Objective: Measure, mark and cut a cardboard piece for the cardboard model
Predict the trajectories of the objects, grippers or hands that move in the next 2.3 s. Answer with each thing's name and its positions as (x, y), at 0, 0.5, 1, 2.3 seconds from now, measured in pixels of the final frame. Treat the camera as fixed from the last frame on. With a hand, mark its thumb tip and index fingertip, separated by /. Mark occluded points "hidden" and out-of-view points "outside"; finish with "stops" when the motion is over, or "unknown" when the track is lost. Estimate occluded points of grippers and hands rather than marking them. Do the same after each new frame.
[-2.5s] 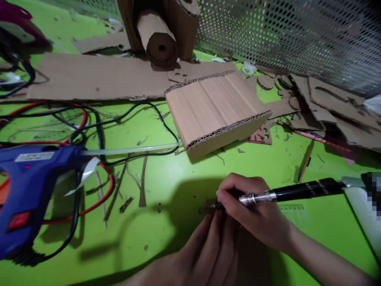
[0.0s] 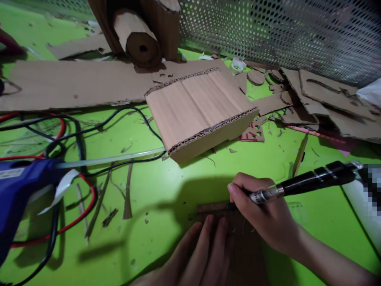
black gel pen: (286, 188) (294, 183) (299, 246) outside
right hand: (227, 186)/(250, 209) (237, 184)/(257, 209) (255, 205)/(245, 203) (279, 259)/(298, 240)

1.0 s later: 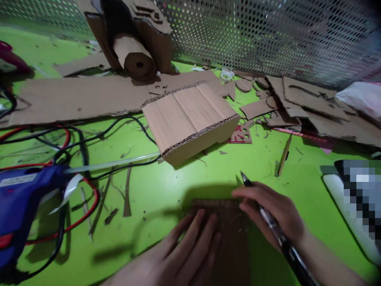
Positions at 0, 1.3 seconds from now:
black gel pen: (277, 232) (332, 270)
right hand: (242, 200)/(233, 198) (259, 243)/(276, 227)

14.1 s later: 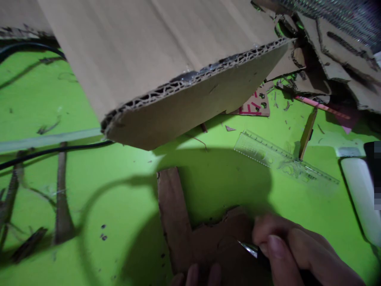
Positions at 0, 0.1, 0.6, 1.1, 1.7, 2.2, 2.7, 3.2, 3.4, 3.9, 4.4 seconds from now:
notched flat cardboard piece: hidden hidden (225, 285) (219, 281) (208, 250) (206, 250) (204, 253) stops

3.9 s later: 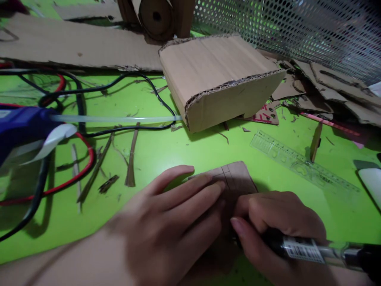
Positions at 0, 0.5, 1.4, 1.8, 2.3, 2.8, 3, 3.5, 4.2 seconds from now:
black gel pen: (317, 251) (317, 252) (318, 252) (320, 255) (318, 254) (321, 258) (322, 253) (323, 258) (317, 254)
left hand: (231, 244)/(223, 216) (230, 249)/(225, 217) (222, 239)/(227, 212) (224, 251)/(226, 213) (226, 246)/(224, 211) (225, 250)/(223, 217) (233, 257)/(230, 218) (224, 242)/(228, 216) (229, 244)/(221, 214)
right hand: (238, 209)/(275, 245) (238, 208)/(276, 243) (242, 211)/(286, 245) (246, 210)/(288, 249) (243, 209)/(290, 249) (239, 210)/(283, 248) (242, 210)/(285, 247) (241, 213)/(289, 247) (236, 212)/(282, 243)

